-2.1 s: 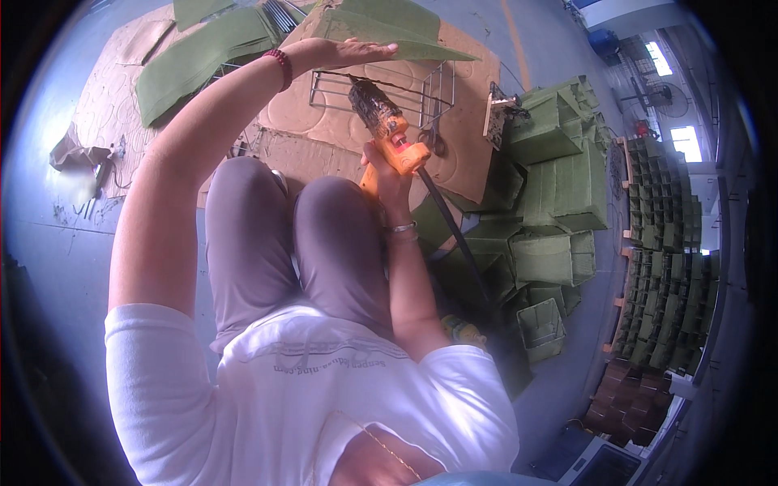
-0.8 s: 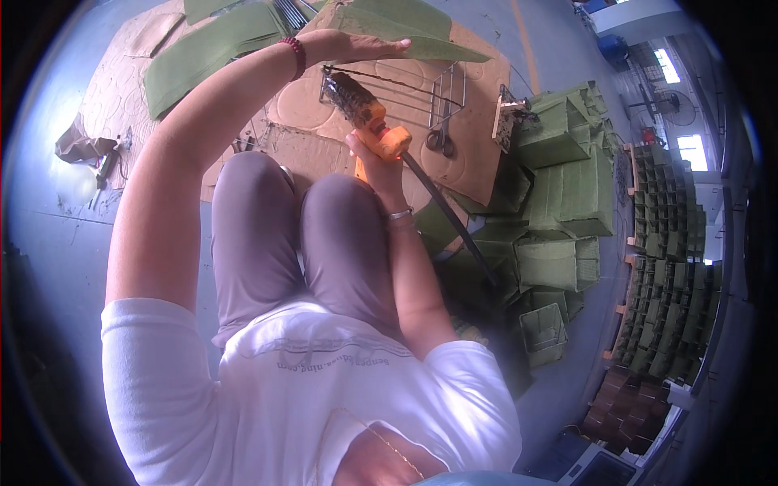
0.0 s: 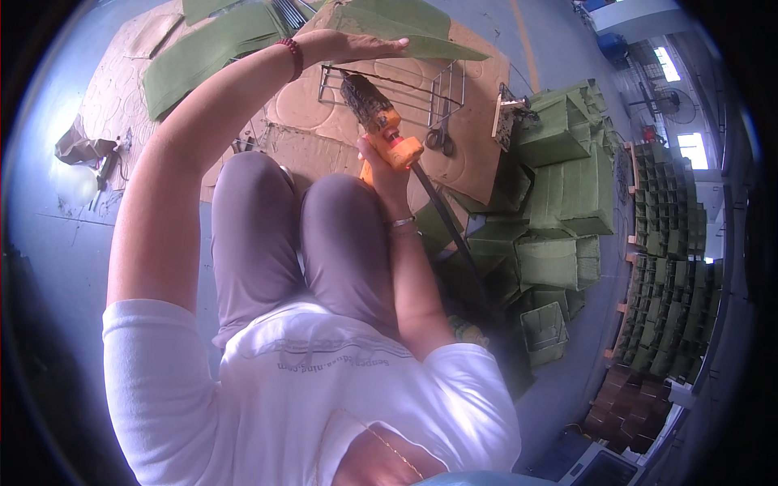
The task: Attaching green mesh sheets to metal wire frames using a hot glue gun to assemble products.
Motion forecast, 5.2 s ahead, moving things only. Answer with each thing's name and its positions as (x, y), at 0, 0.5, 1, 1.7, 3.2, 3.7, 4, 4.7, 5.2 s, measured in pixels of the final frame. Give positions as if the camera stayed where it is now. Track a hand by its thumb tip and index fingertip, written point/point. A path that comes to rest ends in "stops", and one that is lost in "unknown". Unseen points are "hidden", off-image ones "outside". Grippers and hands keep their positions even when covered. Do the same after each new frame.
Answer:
orange hot glue gun: (383, 128) (400, 136) (416, 141) (505, 177) (507, 131) (485, 120) (477, 115) (470, 124) (470, 124)
right hand: (360, 143)/(365, 141) (376, 147)/(380, 147) (390, 153)/(393, 153) (496, 171)/(491, 164) (513, 126)/(499, 124) (494, 118)/(478, 112) (484, 123)/(477, 129) (471, 99)/(469, 102) (467, 95)/(465, 97)

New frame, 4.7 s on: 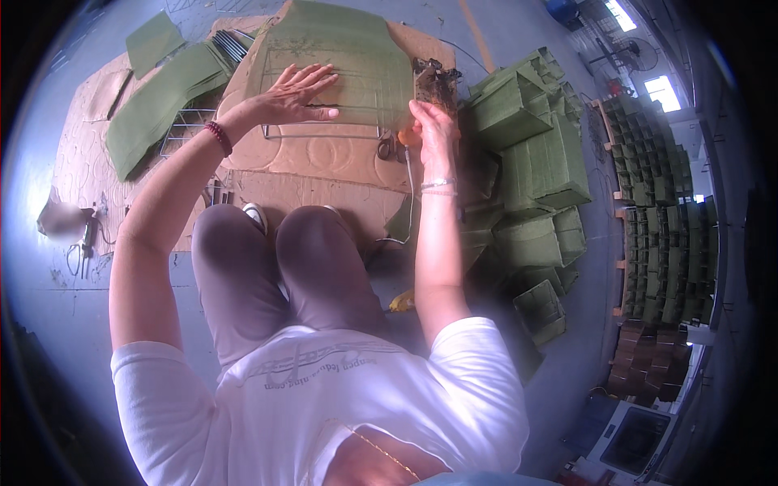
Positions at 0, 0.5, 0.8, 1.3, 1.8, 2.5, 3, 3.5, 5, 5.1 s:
right hand: (414, 102)/(413, 105) (410, 98)/(409, 100) (419, 99)/(418, 100) (412, 99)/(411, 100) (387, 111)/(390, 91) (384, 110)/(378, 89) (373, 110)/(361, 92) (341, 106)/(330, 84) (357, 111)/(356, 83) (368, 110)/(363, 85)

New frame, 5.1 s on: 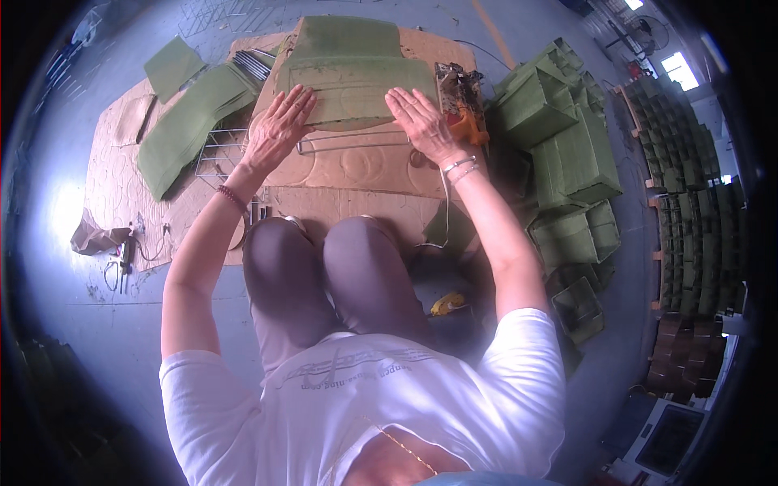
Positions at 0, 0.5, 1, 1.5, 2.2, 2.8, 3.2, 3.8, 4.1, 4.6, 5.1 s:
green mesh sheet: (353, 73) (350, 74) (351, 71) (351, 71) (353, 66) (353, 65) (352, 71) (354, 69) (352, 68) (355, 73) (343, 100)
left hand: (310, 130)/(313, 97) (310, 131)/(310, 96) (341, 127)/(348, 93) (334, 127)/(335, 88) (333, 124)/(332, 87) (340, 127)/(336, 82) unknown
right hand: (395, 121)/(388, 97) (377, 123)/(373, 88) (377, 119)/(359, 100) (374, 122)/(373, 89) (358, 119)/(355, 86) (347, 123)/(347, 89) (392, 118)/(394, 87) (359, 119)/(358, 87) (380, 117)/(378, 86) (420, 121)/(432, 124) (451, 86)/(436, 88)

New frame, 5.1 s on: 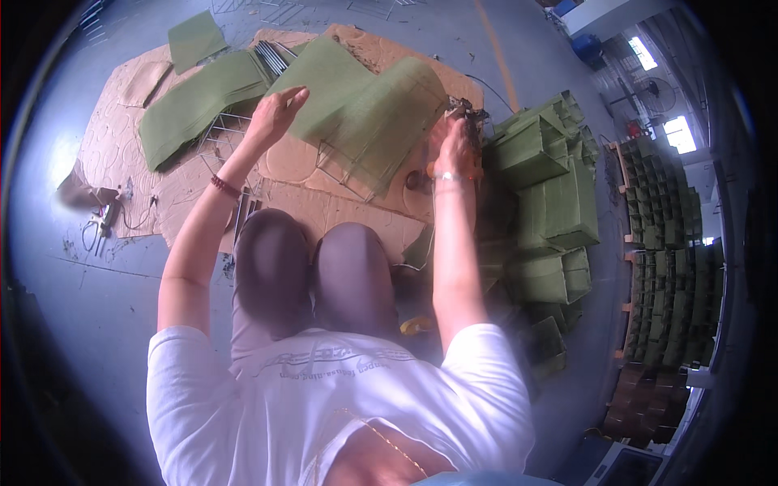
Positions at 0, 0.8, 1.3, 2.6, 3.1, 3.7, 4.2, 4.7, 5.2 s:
green mesh sheet: (362, 112) (332, 132) (322, 139) (351, 129) (359, 127) (366, 131) stops
metal wire frame: (362, 146) (377, 129) (371, 133) (368, 107) (377, 108) (377, 110) (373, 111) stops
left hand: (315, 96)/(309, 91) (340, 69)/(334, 70) (378, 75)/(378, 55) (342, 41)/(335, 51) (327, 70)/(320, 77) (319, 91)/(313, 94) (321, 98)/(316, 100) (319, 104)/(315, 109) (323, 106)/(316, 114)
right hand: (462, 120)/(447, 118) (435, 105)/(440, 96) (400, 98)/(421, 87) (454, 95)/(438, 99) (433, 120)/(433, 135) (422, 139)/(436, 151) (423, 136)/(426, 144) (429, 137)/(433, 145) (427, 138)/(429, 151)

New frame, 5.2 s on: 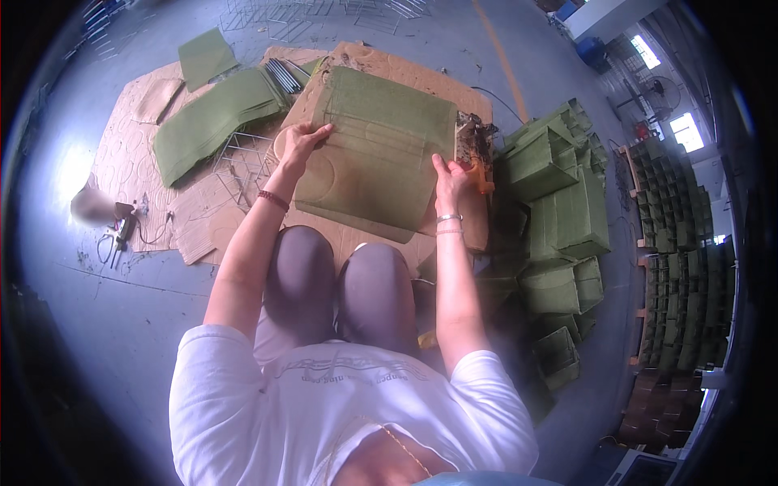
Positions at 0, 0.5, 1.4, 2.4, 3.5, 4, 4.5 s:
left hand: (331, 127)/(326, 135) (330, 127)/(324, 132) (328, 130)/(325, 129) (324, 131)/(321, 129) (328, 137)/(322, 131) (325, 136)/(321, 138) (322, 140)/(315, 144)
right hand: (434, 155)/(437, 166) (432, 155)/(435, 171) (428, 159)/(437, 173) (423, 159)/(430, 173) (424, 163)/(433, 172) (421, 166)/(431, 177) (417, 166)/(428, 178)

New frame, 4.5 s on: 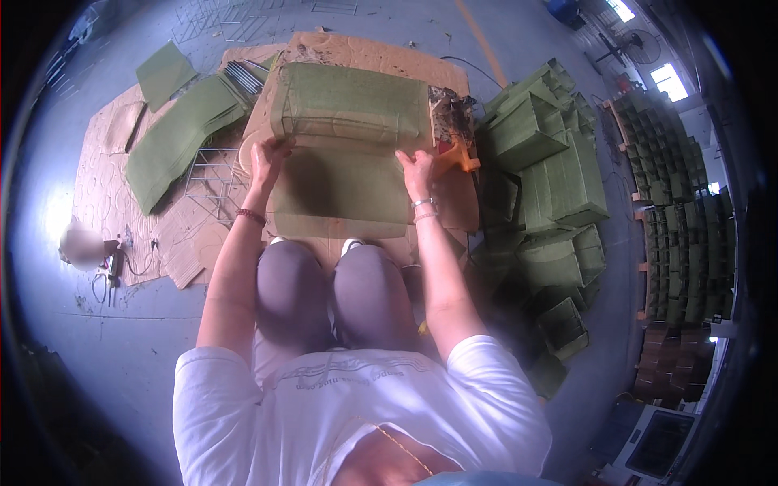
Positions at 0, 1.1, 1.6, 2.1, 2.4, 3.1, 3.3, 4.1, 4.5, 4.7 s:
green mesh sheet: (348, 143) (344, 120) (348, 119) (345, 117) (345, 117) (348, 120) (345, 119) (351, 110) stops
left hand: (290, 142)/(285, 146) (282, 110)/(268, 92) (284, 122)/(268, 106) (284, 126)/(280, 129) (281, 127)/(280, 128) (285, 130)/(280, 129) (285, 134)/(278, 131) (285, 102)/(283, 107) (285, 98)/(284, 85) (295, 119)/(297, 108)
right hand: (396, 153)/(409, 163) (411, 125)/(418, 130) (410, 134)/(415, 143) (404, 141)/(408, 147) (401, 141)/(405, 149) (400, 142)/(409, 151) (398, 144)/(408, 153) (415, 115)/(416, 117) (409, 116)/(407, 100) (412, 117)/(407, 109)

